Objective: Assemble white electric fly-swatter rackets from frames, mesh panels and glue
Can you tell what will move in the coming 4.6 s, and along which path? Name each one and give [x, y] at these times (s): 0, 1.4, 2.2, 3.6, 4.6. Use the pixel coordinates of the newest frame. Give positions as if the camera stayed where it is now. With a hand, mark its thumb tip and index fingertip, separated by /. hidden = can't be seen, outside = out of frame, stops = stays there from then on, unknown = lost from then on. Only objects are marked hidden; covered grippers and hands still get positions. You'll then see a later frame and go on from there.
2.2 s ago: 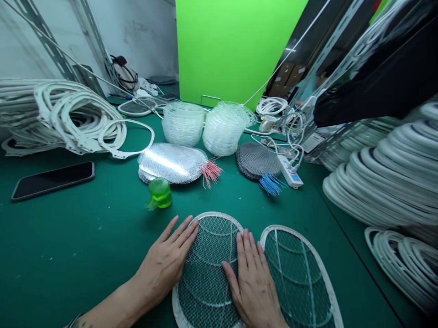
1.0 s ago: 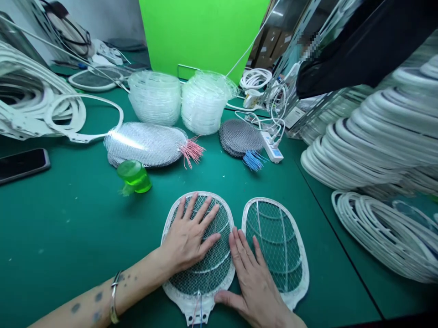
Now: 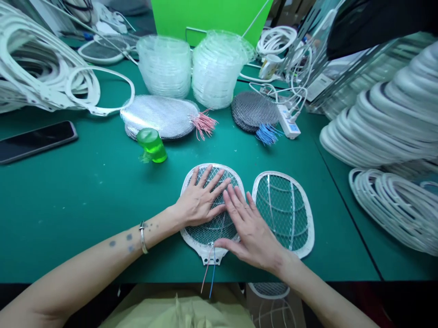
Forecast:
left hand: [225, 205]/[231, 181] [209, 313]/[207, 302] [188, 217]/[196, 201] [196, 215]/[197, 188] [225, 193]/[230, 175]
right hand: [215, 238]/[225, 192] [203, 249]/[202, 197] [204, 247]/[202, 198] [205, 237]/[202, 199] [303, 234]/[318, 226]

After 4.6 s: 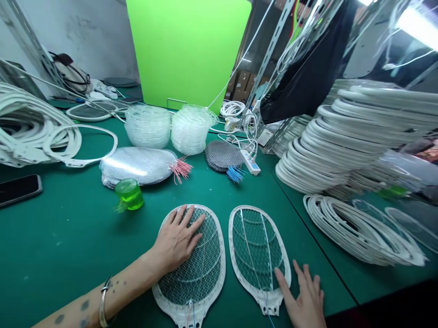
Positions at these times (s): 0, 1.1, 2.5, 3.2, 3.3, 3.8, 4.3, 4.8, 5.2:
white racket frame half with single mesh: [259, 252] [205, 256] [191, 256] stops
left hand: [203, 234]/[206, 215] [196, 231]/[193, 232] [162, 233]/[164, 231] [162, 238]/[160, 233] [162, 239]/[160, 233] [161, 239]/[159, 232] [161, 240]/[161, 234] [161, 240]/[162, 234] [160, 241]/[158, 232]

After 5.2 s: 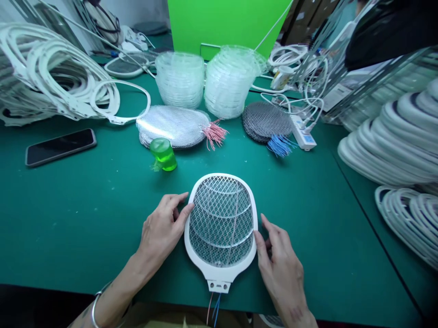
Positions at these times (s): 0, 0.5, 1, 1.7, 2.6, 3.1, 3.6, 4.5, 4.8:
left hand: [191, 204]/[189, 195] [213, 220]/[213, 190] [226, 209]/[218, 180] [222, 207]/[218, 180] [226, 209]/[217, 181] [225, 208]/[217, 180] [226, 209]/[218, 180] [224, 206]/[217, 180] [197, 189]/[200, 184]
right hand: [257, 233]/[261, 216] [235, 228]/[249, 196] [226, 210]/[237, 183] [228, 210]/[238, 183] [257, 215]/[254, 220] [256, 215]/[254, 220] [256, 210]/[254, 214] [257, 210]/[254, 219] [255, 211]/[255, 215]

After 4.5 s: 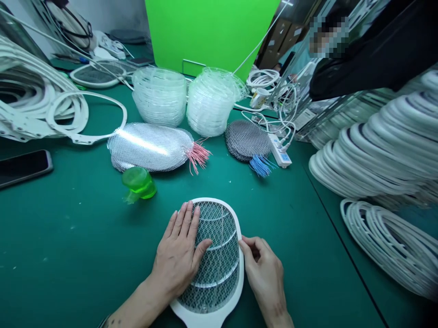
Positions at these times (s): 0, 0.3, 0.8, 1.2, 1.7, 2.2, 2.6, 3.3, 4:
small green glue bottle: [139, 184] [139, 184] [139, 184] [139, 184] [139, 184] [139, 184] [139, 184] [196, 192] [171, 198]
left hand: [209, 237]/[202, 207] [180, 221]/[183, 213] [170, 236]/[171, 231] [165, 244]/[183, 218] [168, 246]/[187, 218] [167, 247]/[187, 217] [144, 213]/[125, 179] [206, 203]/[207, 175] [185, 212]/[181, 181]
right hand: [243, 238]/[241, 246] [242, 239]/[241, 241] [242, 242]/[243, 229] [242, 246]/[238, 225] [218, 263]/[236, 224] [208, 309]/[224, 236] [207, 307]/[222, 235] [207, 318]/[221, 235] [207, 320]/[221, 235]

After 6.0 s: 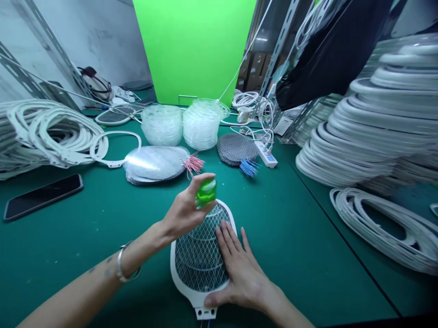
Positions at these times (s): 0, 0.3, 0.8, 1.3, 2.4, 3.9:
small green glue bottle: [205, 192] [217, 183] [232, 195] [218, 185] [241, 251] [126, 213]
left hand: [215, 205]/[213, 178] [225, 194]/[223, 173] [235, 206]/[240, 185] [230, 197]/[218, 168] [246, 270]/[256, 243] [174, 293]/[190, 268]
right hand: [207, 297]/[217, 226] [208, 301]/[217, 227] [208, 299]/[218, 227] [212, 303]/[219, 224] [227, 212]/[216, 200] [225, 290]/[211, 276]

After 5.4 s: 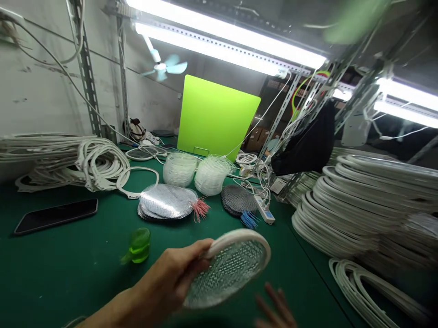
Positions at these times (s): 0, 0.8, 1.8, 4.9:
white racket frame half with layered mesh and red and blue wires: [226, 273] [234, 277] [231, 274] hidden
left hand: [208, 265]/[220, 247] [219, 270]/[225, 265] [225, 272]/[229, 251] [107, 143]/[103, 137]
right hand: [256, 320]/[248, 302] [258, 280]/[253, 272] [260, 274]/[255, 268] unknown

